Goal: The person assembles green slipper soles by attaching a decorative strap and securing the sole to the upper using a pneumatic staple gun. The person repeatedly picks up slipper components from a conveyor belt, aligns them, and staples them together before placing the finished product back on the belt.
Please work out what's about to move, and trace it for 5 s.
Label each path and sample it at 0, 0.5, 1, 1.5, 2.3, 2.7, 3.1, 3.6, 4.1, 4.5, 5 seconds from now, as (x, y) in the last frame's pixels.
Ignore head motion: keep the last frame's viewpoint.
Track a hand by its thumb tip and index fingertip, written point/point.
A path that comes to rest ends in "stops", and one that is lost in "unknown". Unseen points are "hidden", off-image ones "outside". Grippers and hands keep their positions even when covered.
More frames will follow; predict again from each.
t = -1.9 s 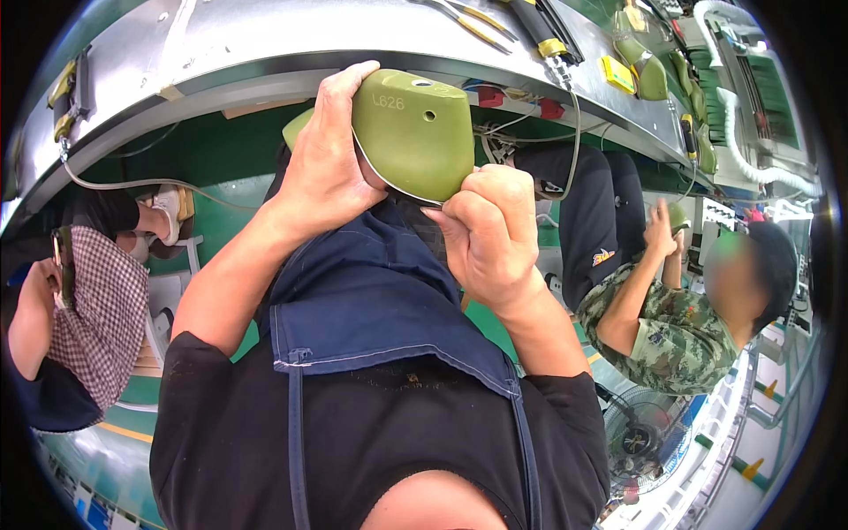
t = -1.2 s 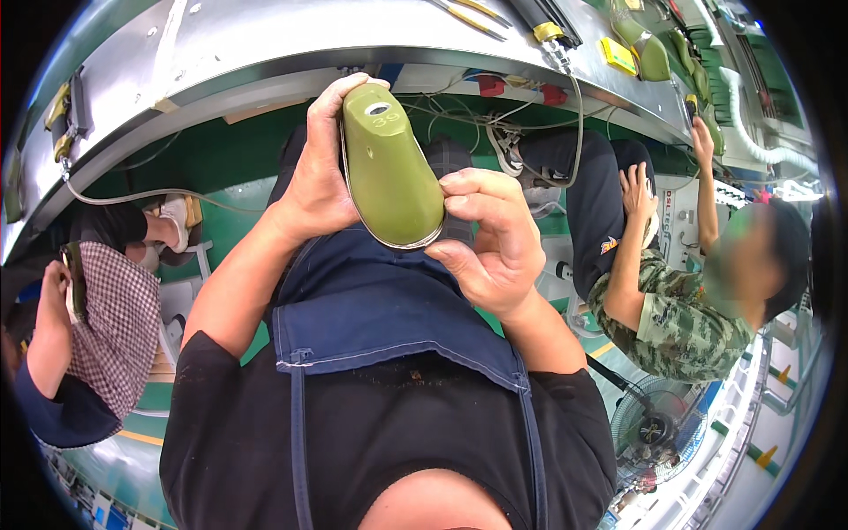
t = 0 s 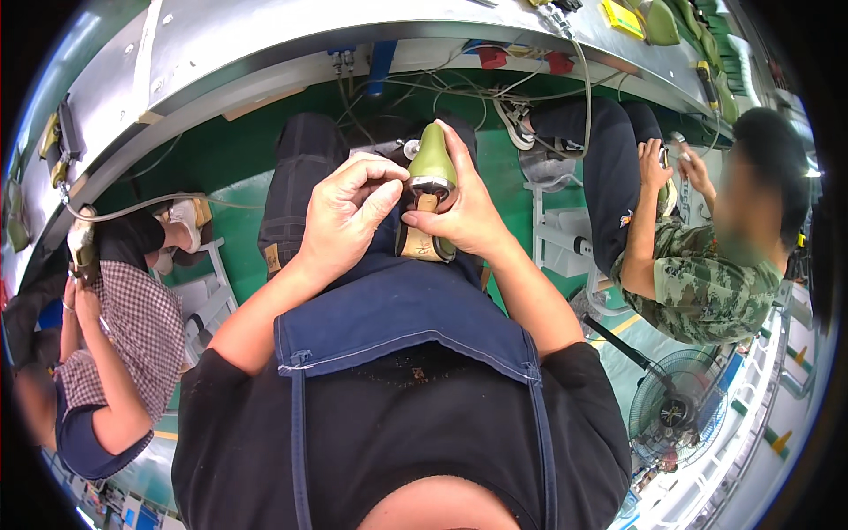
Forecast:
green shoe last with glitter-strap slipper: (429, 185) (425, 186) (423, 191) (417, 191) (413, 192) (424, 196) (449, 170) (449, 172) (446, 169) (435, 165) (395, 96)
left hand: (398, 187)/(403, 181) (405, 195)/(403, 185) (409, 203)/(399, 192) (403, 173)/(421, 136) (419, 206)/(425, 155) (438, 277)/(421, 153) (436, 257)/(417, 245) (416, 254)/(416, 253) (409, 251)/(411, 250) (406, 266)/(414, 263) (280, 259)/(306, 58)
right hand: (405, 220)/(436, 126) (407, 220)/(435, 125) (406, 224)/(435, 133) (430, 198)/(434, 134) (415, 220)/(432, 160) (399, 261)/(425, 169) (448, 172)/(516, 89) (449, 171)/(507, 86) (439, 177)/(496, 84) (433, 166)/(482, 77) (369, 66)/(289, 8)

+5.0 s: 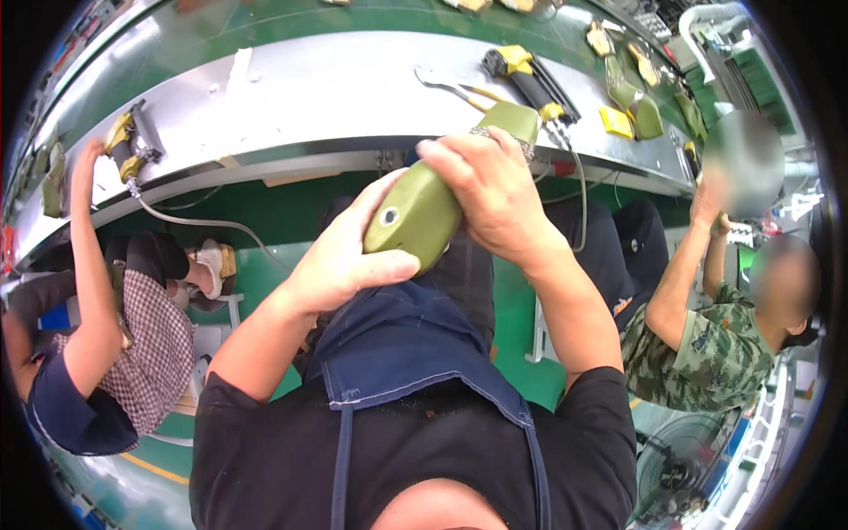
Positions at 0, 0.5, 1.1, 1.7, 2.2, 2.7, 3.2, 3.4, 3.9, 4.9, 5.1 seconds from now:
green shoe last with glitter-strap slipper: (437, 196) (223, 69) (210, 79) stops
green shoe last with glitter-strap slipper: hidden outside outside outside outside (376, 31) (376, 31) (376, 31) (376, 31) (384, 31) (383, 27)
shiny metallic heel strap: hidden outside outside outside outside outside outside outside outside (377, 14) (377, 23)
left hand: (422, 267)/(415, 172) (216, 78)/(217, 67) (308, 13)/outside outside outside outside outside outside outside outside outside
right hand: (449, 184)/(424, 149) (427, 87)/(438, 38) (448, 60)/(456, 37) (435, 50)/(441, 26) (437, 45)/(443, 23) (427, 39)/(430, 19) (425, 38)/(427, 20) (423, 40)/(424, 20) (448, 46)/(452, 23) (371, 50)/(419, 7) (374, 38)/(414, 1)

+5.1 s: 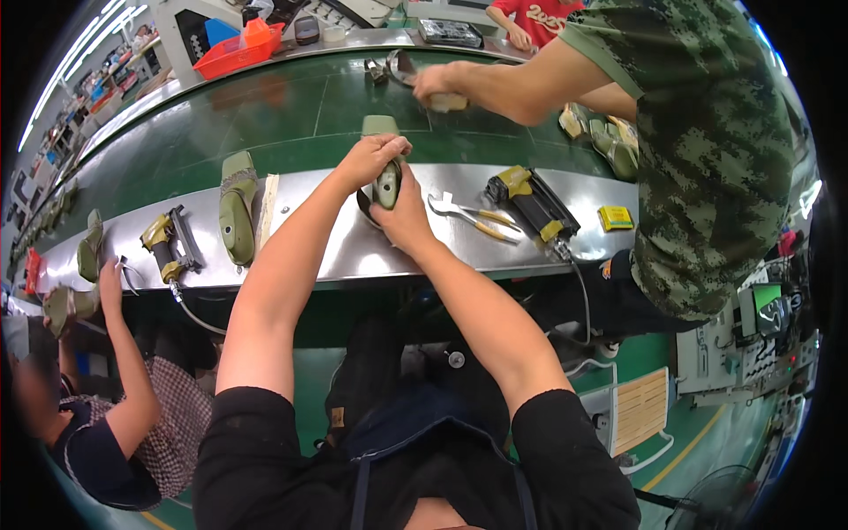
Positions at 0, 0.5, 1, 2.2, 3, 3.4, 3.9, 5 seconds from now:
green shoe last with glitter-strap slipper: (384, 170) (483, 329) (452, 390) stops
shiny metallic heel strap: (368, 205) (482, 374) (470, 355) (491, 331) (493, 331) (493, 333) (494, 331) (475, 353)
left hand: (402, 141)/(407, 150) (453, 374)/(473, 310) (469, 377)/(471, 378) (470, 344)/(467, 332) (470, 339)/(472, 328) (472, 339)/(473, 329) (474, 332)/(471, 333) (478, 382)/(472, 374)
right hand: (371, 205)/(403, 159) (510, 334)/(484, 336) (473, 353)/(476, 353) (484, 336)/(483, 330) (486, 339)/(486, 330) (487, 342)/(484, 330) (486, 333)/(483, 331) (471, 367)/(470, 366)

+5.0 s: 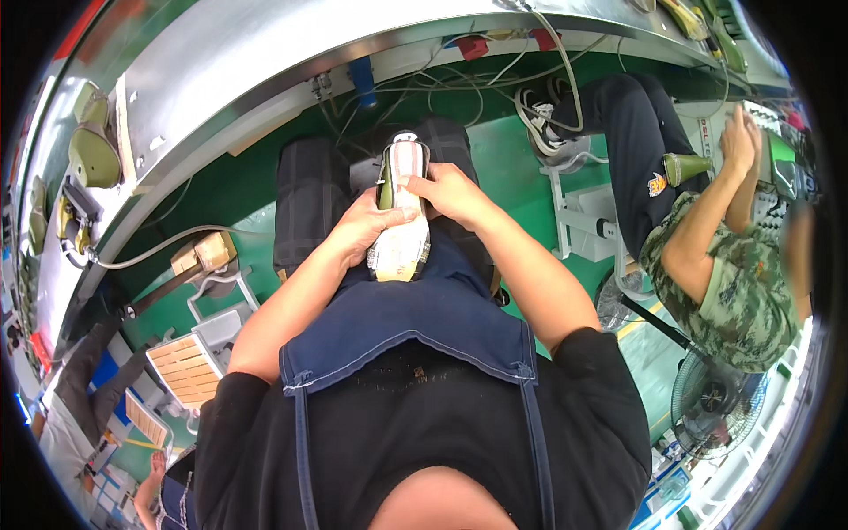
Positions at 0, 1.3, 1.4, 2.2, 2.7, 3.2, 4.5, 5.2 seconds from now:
green shoe last with glitter-strap slipper: (401, 209) (389, 212) (389, 212) (382, 221) (382, 219) (386, 218) (395, 213) (393, 213)
shiny metallic heel strap: (387, 162) (374, 161) (375, 161) (367, 173) (368, 170) (370, 172) (384, 160) (381, 160)
yellow-handled lasting pliers: hidden hidden hidden (407, 206) (412, 216) (408, 221) (429, 208) (401, 178)
left hand: (414, 207)/(410, 193) (400, 226)/(398, 205) (400, 226)/(398, 205) (391, 233)/(379, 212) (390, 232)/(386, 214) (390, 231)/(387, 210) (410, 184)/(398, 196) (406, 191)/(400, 195)
right hand: (402, 183)/(408, 182) (329, 23)/outside (322, 18)/outside (461, 226)/(449, 203) (456, 236)/(453, 217) (457, 239)/(453, 230) (467, 223)/(464, 212) (435, 208)/(410, 159)

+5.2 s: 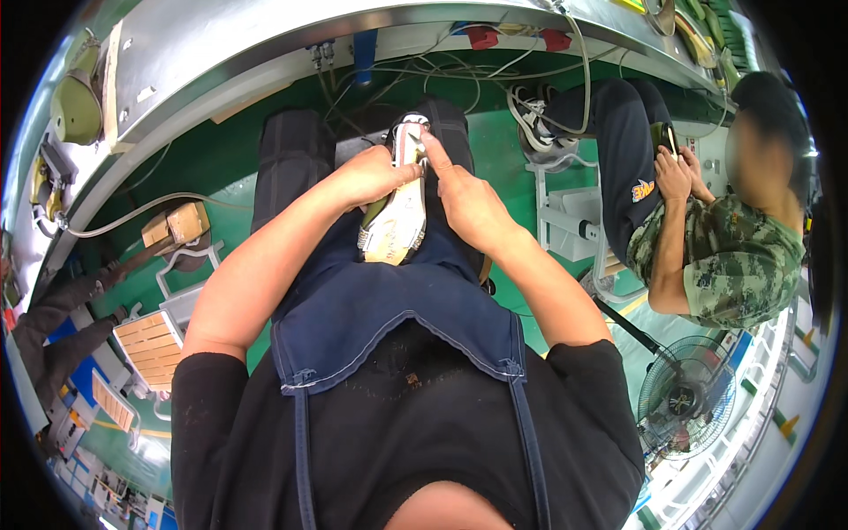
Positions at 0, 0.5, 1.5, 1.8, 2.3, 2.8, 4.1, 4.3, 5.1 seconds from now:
green shoe last with glitter-strap slipper: (399, 193) (393, 194) (383, 198) (379, 194) (378, 192) (381, 192) (394, 184) (391, 184) (388, 189)
shiny metallic heel strap: (392, 136) (387, 144) (368, 155) (366, 153) (367, 151) (377, 142) (383, 138) (382, 138) (378, 145)
yellow-handled lasting pliers: (424, 156) (403, 167) (348, 192) (352, 185) (355, 182) (361, 178) hidden hidden hidden
yellow and black pneumatic staple gun: outside outside outside outside outside outside outside (528, 51) (477, 170)
left hand: (416, 172)/(406, 176) (410, 200)/(388, 179) (385, 204)/(358, 163) (383, 202)/(355, 158) (382, 201)/(356, 157) (380, 161)/(394, 164) (390, 161)/(381, 164) (388, 162)/(378, 164) (387, 165)/(374, 167)
right hand: (446, 192)/(428, 138) (442, 199)/(422, 145) (420, 201)/(426, 186) (433, 193)/(427, 186) (435, 192)/(429, 180) (436, 190)/(433, 181) outside (494, 86)/(496, 60) (472, 206)/(477, 191)

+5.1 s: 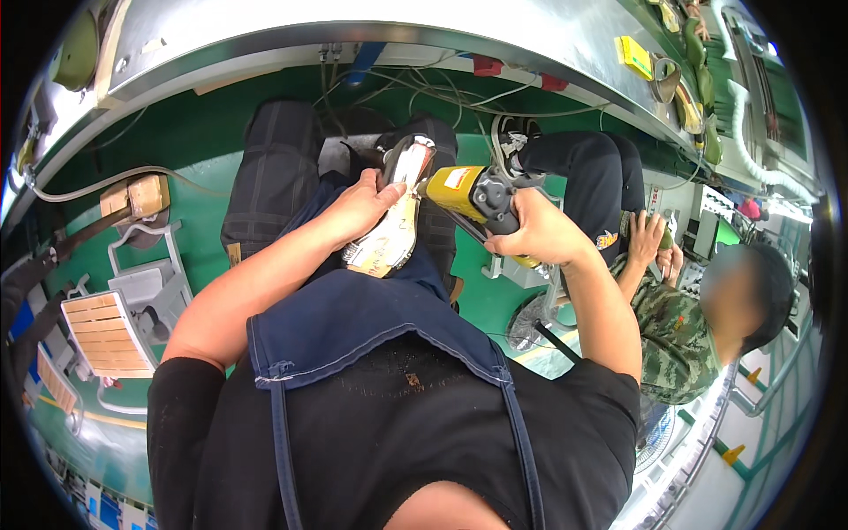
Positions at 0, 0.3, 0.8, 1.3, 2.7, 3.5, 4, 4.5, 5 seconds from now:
green shoe last with glitter-strap slipper: (395, 207) (390, 215) (384, 217) (392, 203) (453, 257) (450, 271) (453, 259) (421, 251) (409, 244)
shiny metallic heel strap: (394, 159) (389, 161) (384, 162) (388, 161) (438, 319) (438, 345) (441, 326) (434, 236) (417, 208)
yellow and black pneumatic staple gun: (477, 201) (451, 189) (442, 188) outside hidden hidden hidden hidden hidden
left hand: (403, 184)/(381, 180) (402, 192)/(381, 184) (406, 209)/(381, 183) (408, 213)/(388, 185) (439, 265)/(451, 153) (437, 249)/(479, 161) (438, 270)/(469, 157) (408, 296)/(414, 198) (412, 286)/(400, 189)
right hand: (493, 246)/(496, 231) (474, 237)/(480, 223) (472, 235)/(474, 215) (547, 27)/(570, 11) (466, 344)/(514, 314) (447, 348)/(482, 352) (472, 342)/(499, 328) (457, 267)/(474, 253) (443, 222)/(454, 232)

